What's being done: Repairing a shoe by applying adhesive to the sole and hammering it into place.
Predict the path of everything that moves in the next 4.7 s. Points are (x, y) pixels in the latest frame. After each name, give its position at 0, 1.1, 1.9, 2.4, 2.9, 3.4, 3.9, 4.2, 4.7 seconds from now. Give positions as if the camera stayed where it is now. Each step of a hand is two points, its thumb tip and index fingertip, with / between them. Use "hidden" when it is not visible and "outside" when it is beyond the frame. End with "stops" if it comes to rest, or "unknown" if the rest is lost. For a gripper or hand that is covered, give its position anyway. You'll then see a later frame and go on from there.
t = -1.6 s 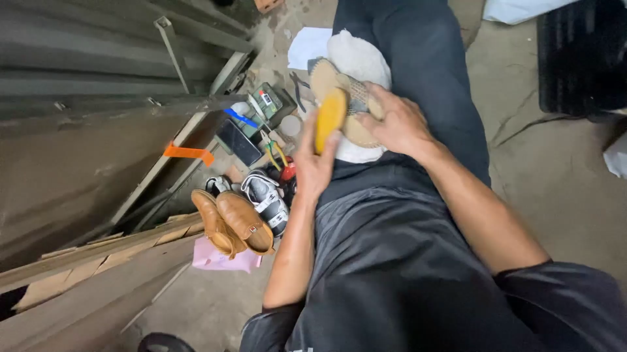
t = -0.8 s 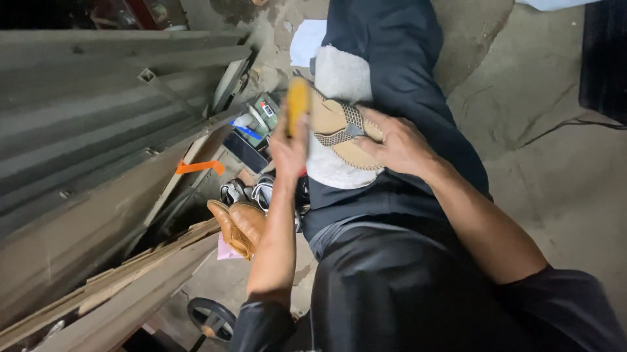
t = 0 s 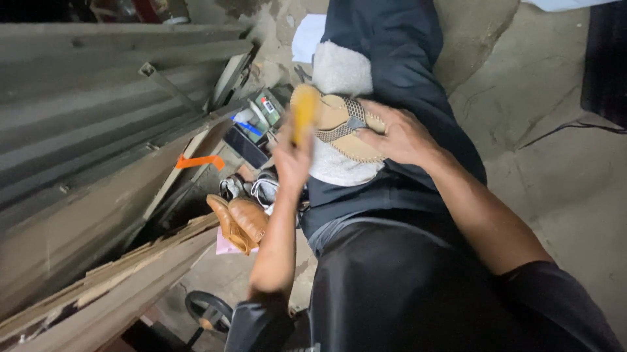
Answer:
yellow wooden shoe brush: (304, 112) (327, 114) (297, 115) (332, 126) (245, 125) (312, 113) (291, 121) (294, 115) (300, 114)
beige thong sandal with patterned strap: (339, 124) (343, 126) (332, 120) (329, 110) (321, 76) (358, 136) (350, 141) stops
left hand: (318, 128)/(300, 109) (333, 135)/(314, 112) (305, 132)/(283, 109) (337, 148)/(316, 121) (254, 141)/(235, 132) (322, 129)/(304, 101) (299, 131)/(280, 113) (300, 129)/(281, 109) (304, 128)/(285, 106)
right hand: (359, 132)/(357, 102) (344, 124)/(354, 99) (351, 128)/(354, 103) (339, 87)/(351, 74) (313, 22)/(321, 20) (378, 147)/(381, 127) (354, 136)/(347, 108) (354, 139)/(350, 103) (351, 139)/(348, 109)

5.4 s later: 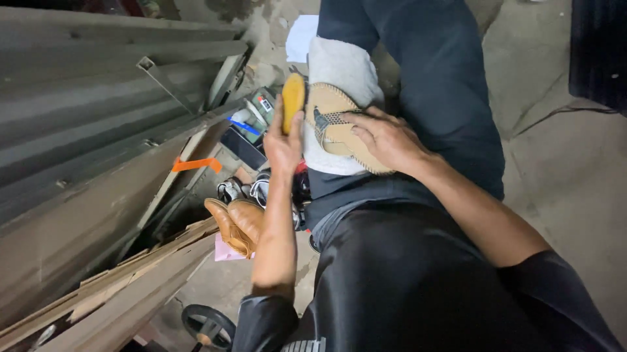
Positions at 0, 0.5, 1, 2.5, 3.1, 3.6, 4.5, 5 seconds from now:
yellow wooden shoe brush: (293, 101) (295, 106) (292, 118) (288, 111) (330, 148) (300, 106) (311, 107) (291, 94)
left hand: (301, 115)/(281, 94) (301, 118)/(281, 99) (298, 130)/(280, 114) (300, 121)/(284, 106) (334, 166)/(318, 144) (316, 129)/(299, 106) (319, 128)/(301, 98) (301, 111)/(284, 93)
right hand: (357, 129)/(342, 114) (356, 127)/(342, 115) (349, 127)/(337, 112) (351, 126)/(341, 112) (350, 124)/(339, 108) (347, 130)/(344, 104) (355, 144)/(366, 131) (368, 143)/(370, 125)

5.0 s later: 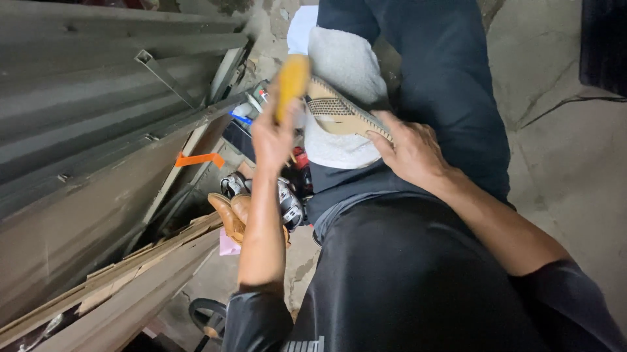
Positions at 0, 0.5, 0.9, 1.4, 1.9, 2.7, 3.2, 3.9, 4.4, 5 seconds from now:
yellow wooden shoe brush: (292, 84) (315, 93) (315, 87) (328, 80) (298, 64) (283, 67) (311, 85) (314, 83) stops
beige thong sandal with patterned strap: (341, 112) (347, 111) (353, 111) (350, 112) (349, 104) (336, 85) (343, 85) (357, 77) (364, 83) (361, 82)
left hand: (302, 101)/(285, 84) (320, 110)/(304, 85) (319, 99)/(303, 80) (340, 100)/(323, 72) (301, 87)/(276, 57) (285, 96)/(260, 65) (314, 117)/(286, 80) (310, 112)/(298, 81) (316, 110)/(303, 82) (312, 109)/(302, 84)
right hand: (371, 134)/(373, 116) (366, 138)/(367, 113) (348, 102)/(346, 80) (339, 108)/(345, 79) (343, 93)/(348, 77) (347, 105)/(355, 88) (343, 103)/(364, 88) (361, 92)/(372, 67) (367, 100)/(375, 65) (371, 91)/(373, 82)

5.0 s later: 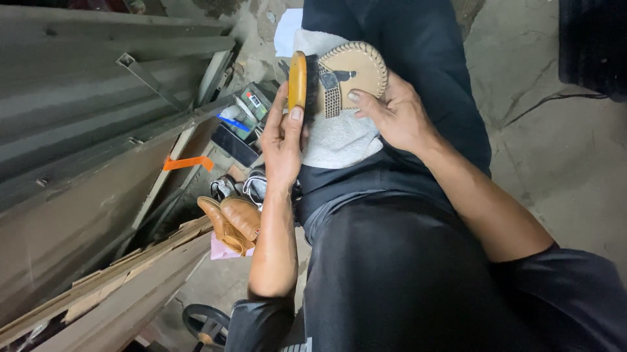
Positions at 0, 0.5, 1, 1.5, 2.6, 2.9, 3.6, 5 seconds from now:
yellow wooden shoe brush: (299, 84) (299, 89) (287, 91) (286, 95) (294, 100) (306, 102) (282, 96) (299, 133)
beige thong sandal with patterned strap: (343, 82) (344, 86) (334, 99) (333, 91) (344, 96) (347, 93) (344, 87) (333, 132)
left hand: (296, 109)/(285, 85) (295, 109)/(288, 90) (290, 115)/(270, 89) (288, 112)/(271, 91) (297, 114)/(280, 93) (310, 118)/(293, 95) (293, 107)/(275, 89) (316, 147)/(283, 125)
right hand: (352, 91)/(354, 82) (354, 96)/(359, 83) (347, 108)/(349, 92) (350, 103)/(352, 85) (368, 103)/(365, 81) (368, 96)/(368, 81) (376, 88)/(376, 79) (355, 157)/(362, 129)

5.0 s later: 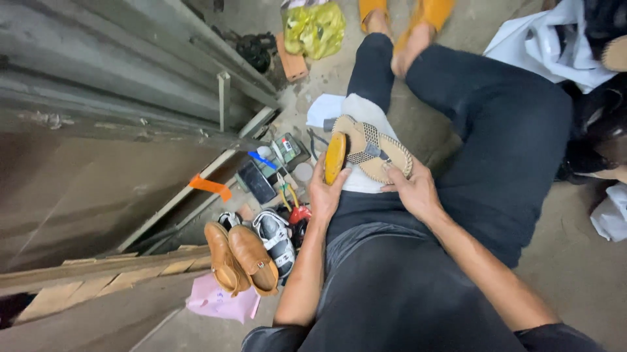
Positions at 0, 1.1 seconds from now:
yellow wooden shoe brush: (335, 156) (306, 139)
left hand: (349, 168)/(322, 149) (330, 155)/(287, 126)
right hand: (387, 167)/(391, 153) (408, 172)/(398, 163)

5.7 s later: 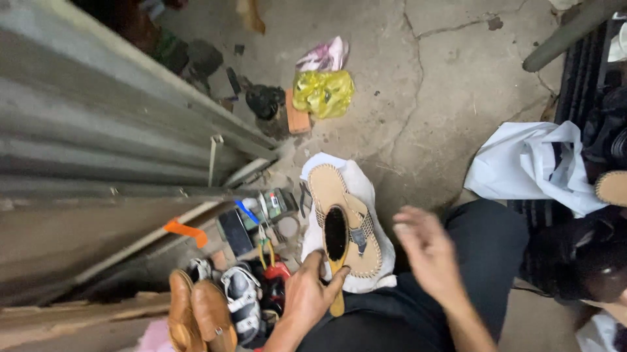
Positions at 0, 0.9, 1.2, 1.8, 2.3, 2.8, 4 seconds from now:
yellow wooden shoe brush: (336, 240) (339, 190) (334, 185) (359, 214) (353, 204) (340, 199) (339, 152)
beige thong sandal with patterned strap: (349, 219) (368, 231) (364, 227) (366, 232) (371, 232) (368, 235) (368, 198)
left hand: (345, 270)/(323, 260) (326, 222)/(335, 221) (326, 212)/(327, 197) (340, 228)/(340, 204) (336, 226)/(338, 204) (321, 221)/(325, 204) (328, 183)/(323, 157)
right hand: (407, 229)/(409, 212) (376, 242)/(385, 217) (375, 242)/(383, 219) (375, 240)/(382, 215) (379, 240)/(381, 222) (374, 241)/(370, 222) (380, 226)/(377, 195)

